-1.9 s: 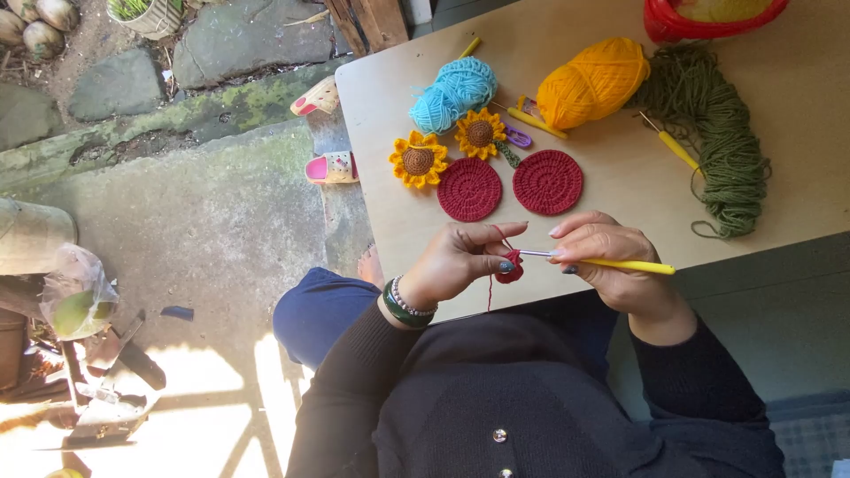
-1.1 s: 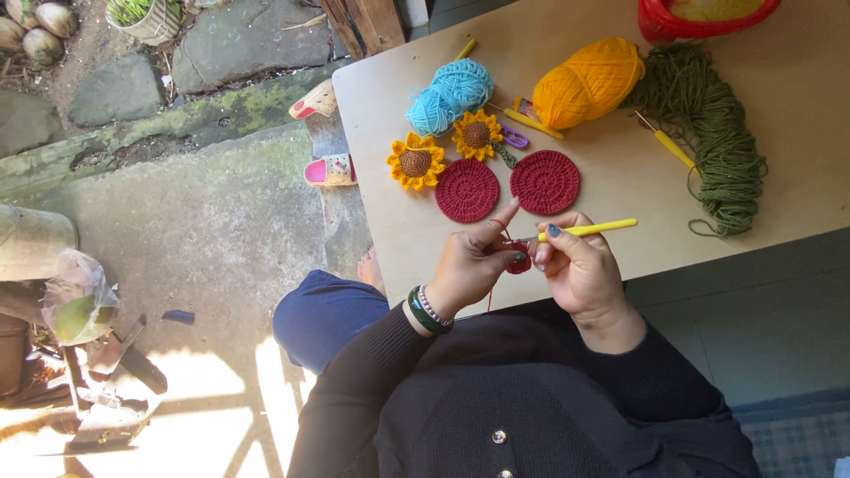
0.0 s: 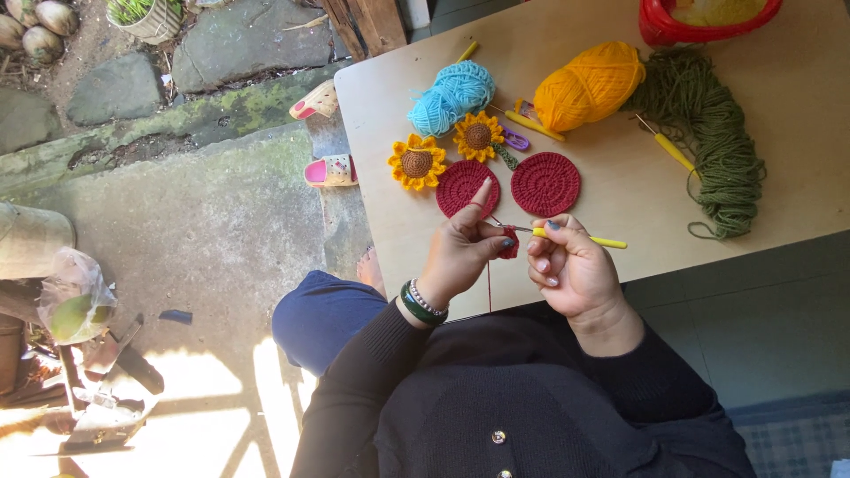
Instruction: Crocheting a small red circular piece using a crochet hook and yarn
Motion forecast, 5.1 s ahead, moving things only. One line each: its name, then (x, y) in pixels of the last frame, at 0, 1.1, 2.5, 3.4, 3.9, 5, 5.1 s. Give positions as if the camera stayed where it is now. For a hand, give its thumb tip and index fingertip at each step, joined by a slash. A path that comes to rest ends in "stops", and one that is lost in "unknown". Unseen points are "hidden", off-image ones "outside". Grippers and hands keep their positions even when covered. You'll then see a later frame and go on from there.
yellow-handled crochet hook: (564, 236) (575, 249) (592, 295) (579, 264) (584, 250) (573, 242) (569, 239)
small unfinished red crochet piece: (507, 244) (518, 250) (503, 285) (528, 259) (532, 263) (519, 253) (517, 250)
left hand: (513, 242)/(496, 182) (524, 257)/(511, 189) (507, 293)/(535, 239) (532, 272)/(532, 207) (521, 260)/(521, 212) (516, 270)/(527, 208) (503, 274)/(516, 217)
right hand: (550, 225)/(541, 223) (552, 246)/(544, 233) (553, 296)/(546, 290) (556, 256)/(545, 247) (565, 250)/(553, 242) (549, 237)/(539, 224) (553, 234)/(542, 221)

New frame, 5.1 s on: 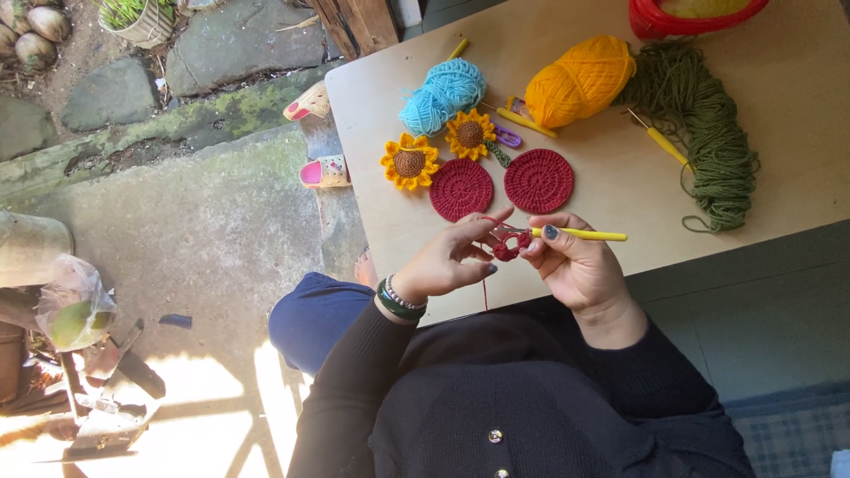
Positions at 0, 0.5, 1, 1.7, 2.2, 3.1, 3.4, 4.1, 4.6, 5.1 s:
yellow-handled crochet hook: (563, 234) (552, 239) (555, 237) (555, 238) (558, 240) (562, 246) (561, 258) (545, 287) (554, 279) (557, 280)
small unfinished red crochet piece: (511, 246) (502, 244) (504, 248) (500, 249) (502, 247) (504, 246) (503, 250) (495, 249) (499, 248) (502, 250)
left hand: (497, 271)/(509, 213) (498, 261)/(498, 211) (493, 262)/(494, 219) (494, 260)/(499, 227) (493, 249)/(490, 227) (495, 245)/(489, 234) (489, 243)/(485, 235) stops
right hand: (547, 229)/(536, 216) (537, 232)/(525, 220) (540, 232)/(528, 220) (540, 234)/(527, 221) (547, 238)/(535, 225) (550, 244)/(542, 232) (542, 257)/(536, 244) (516, 274)/(513, 266) (533, 270)/(527, 258) (534, 271)/(531, 261)

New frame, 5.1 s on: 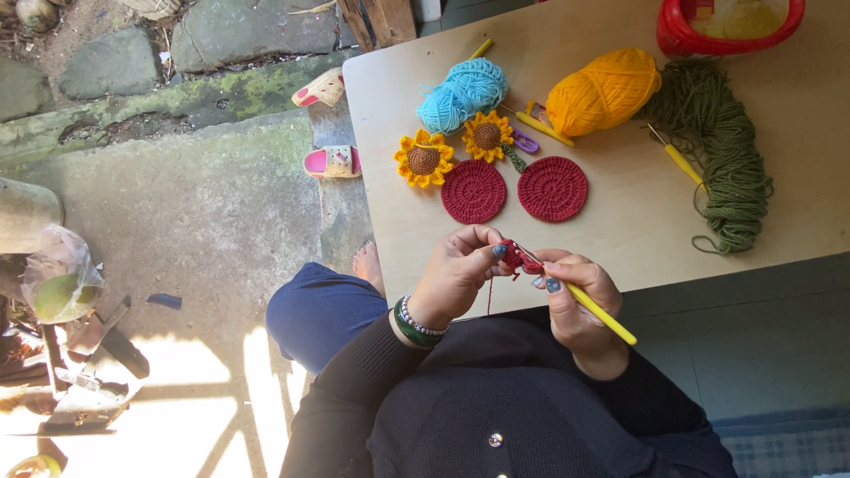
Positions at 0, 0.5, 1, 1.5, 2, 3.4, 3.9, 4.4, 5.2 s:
yellow-handled crochet hook: (574, 292) (577, 294) (571, 306) (577, 302) (580, 297) (557, 297) (557, 301) (571, 284) (578, 274)
left hand: (504, 246)/(504, 242) (505, 250)/(506, 244) (505, 249)/(514, 242) (510, 252)/(519, 239) (516, 260)/(500, 206) (494, 255)/(497, 206) (505, 260)/(498, 210) (514, 270)/(498, 210) (508, 264)/(501, 209)
right hand: (550, 281)/(548, 271) (555, 287)/(554, 277) (545, 302)/(543, 293) (554, 296)/(553, 288) (556, 289)/(559, 277) (532, 289)/(527, 276) (532, 291)/(526, 279) (545, 274)/(543, 258) (560, 265)/(554, 250)

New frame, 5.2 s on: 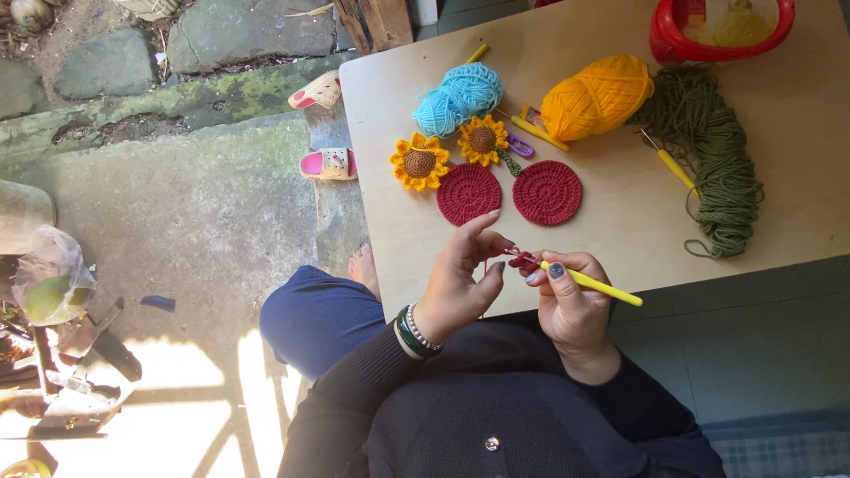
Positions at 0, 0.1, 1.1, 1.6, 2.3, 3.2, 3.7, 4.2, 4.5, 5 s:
yellow-handled crochet hook: (574, 276) (578, 274) (569, 266) (569, 269) (570, 296) (583, 299) (569, 264) (572, 266) (585, 260) (574, 268)
small unfinished red crochet piece: (525, 262) (529, 261) (523, 253) (519, 255) (513, 266) (507, 282) (508, 259) (508, 261) (519, 251) (505, 265)
left hand: (504, 266)/(498, 211) (497, 260)/(501, 215) (517, 262)/(516, 235) (507, 257)/(507, 245) (505, 266)/(509, 256) (499, 276)/(504, 272) (499, 259)/(502, 252) (482, 264)/(490, 208) (512, 261)/(507, 182) (485, 273)/(505, 213)
right hand: (556, 268)/(550, 253) (560, 268)/(555, 252) (558, 258)/(550, 243) (556, 261)/(548, 247) (548, 285)/(543, 272) (555, 294)/(545, 290) (559, 258)/(547, 248) (562, 259)/(549, 247) (571, 253)/(561, 240) (553, 263)/(542, 251)

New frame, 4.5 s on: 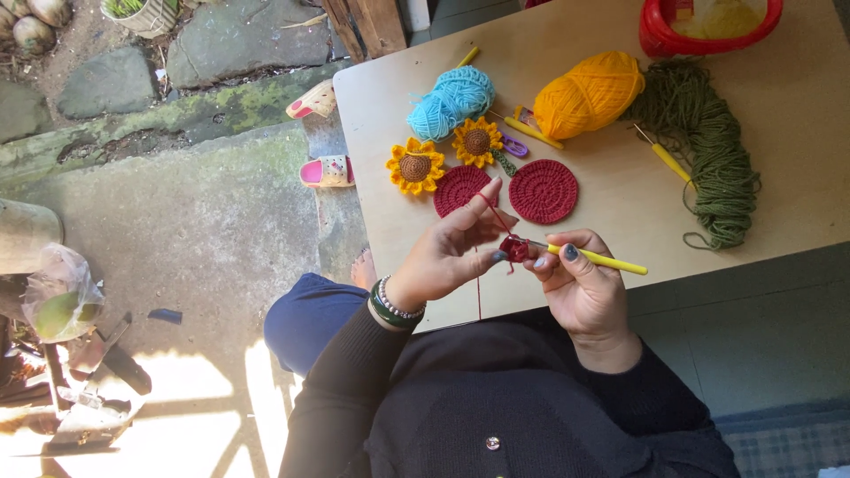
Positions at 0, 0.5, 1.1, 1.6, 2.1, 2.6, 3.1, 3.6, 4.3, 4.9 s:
yellow-handled crochet hook: (582, 255) (571, 263) (558, 252) (556, 243) (557, 242) (558, 241) (553, 242) (549, 247) (555, 280) (545, 252)
small unfinished red crochet piece: (515, 248) (502, 263) (499, 256) (499, 256) (492, 257) (495, 251) (497, 254) (499, 260) stops
left hand: (508, 259)/(500, 180) (483, 271)/(500, 211) (506, 267)/(491, 195) (499, 268)/(487, 198) (494, 277)/(493, 205) (502, 265)/(484, 199) (499, 266)/(485, 205) (496, 267)/(485, 206) (488, 263)/(473, 212) (490, 271)/(467, 200)
right hand: (568, 249)/(557, 236) (550, 259)/(538, 248) (536, 248)/(522, 239) (542, 241)/(528, 235) (543, 240)/(527, 232) (544, 235)/(528, 226) (548, 240)/(532, 234) (541, 246)/(526, 238) (532, 285)/(521, 277) (532, 254)/(522, 242)

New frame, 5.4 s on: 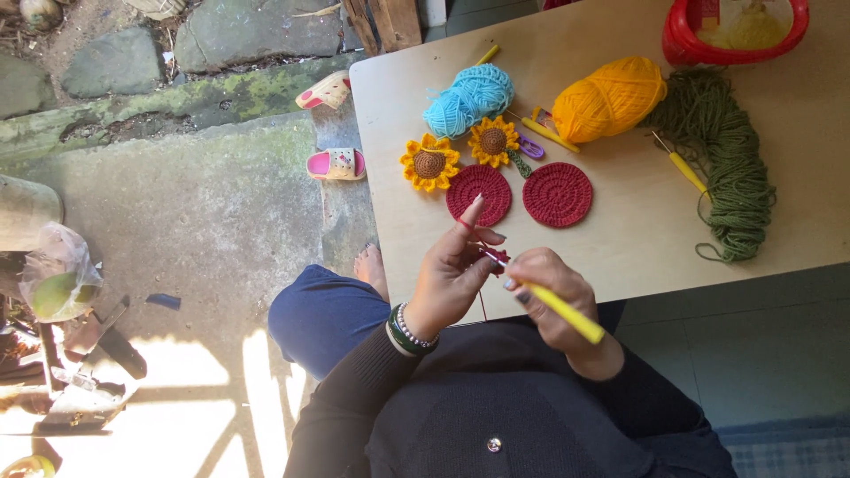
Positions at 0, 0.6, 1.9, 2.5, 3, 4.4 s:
yellow-handled crochet hook: (542, 295) (505, 311) (508, 274) (507, 285) (501, 287) (497, 283)
left hand: (494, 259)/(478, 201) (502, 278)/(474, 211) (477, 257)/(473, 265) (490, 261)/(493, 234) (477, 252)/(477, 260) (483, 239)/(486, 238)
right hand: (511, 294)/(506, 272) (537, 291)/(523, 272) (516, 254)/(513, 249) (510, 248)/(507, 242) (522, 262)/(513, 245) (500, 249)/(496, 244)

